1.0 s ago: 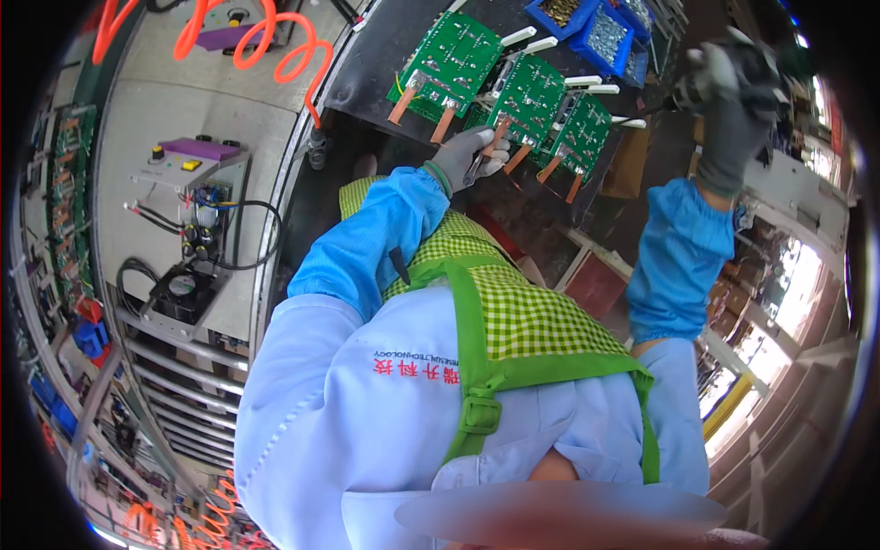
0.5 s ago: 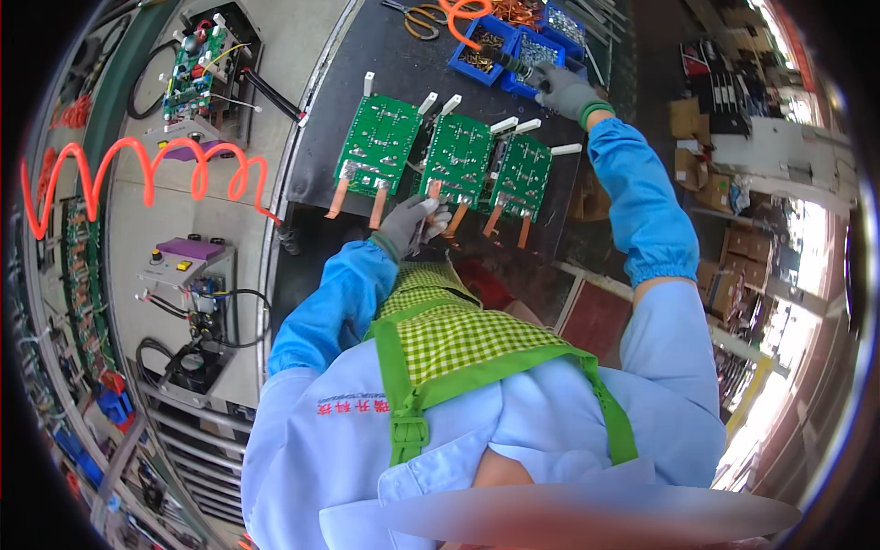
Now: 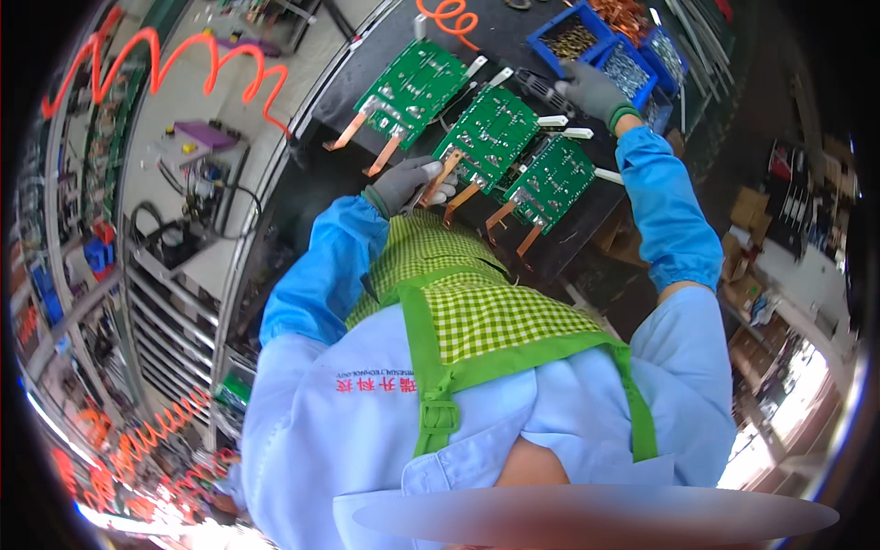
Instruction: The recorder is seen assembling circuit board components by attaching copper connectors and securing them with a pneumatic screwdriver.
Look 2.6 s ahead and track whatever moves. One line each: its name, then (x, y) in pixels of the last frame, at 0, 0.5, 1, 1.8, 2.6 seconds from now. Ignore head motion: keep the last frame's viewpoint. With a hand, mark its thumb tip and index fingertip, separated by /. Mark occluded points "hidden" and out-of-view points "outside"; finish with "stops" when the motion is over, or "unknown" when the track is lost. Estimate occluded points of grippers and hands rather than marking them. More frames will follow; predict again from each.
left hand: (437, 166)/(449, 166) (425, 156)/(438, 159) (423, 159)/(429, 158) (441, 161)/(449, 157) (455, 156)/(458, 162)
right hand: (560, 86)/(564, 62) (441, 163)/(440, 148) (467, 209)/(457, 196) (481, 196)/(470, 187) (487, 159)/(492, 151)

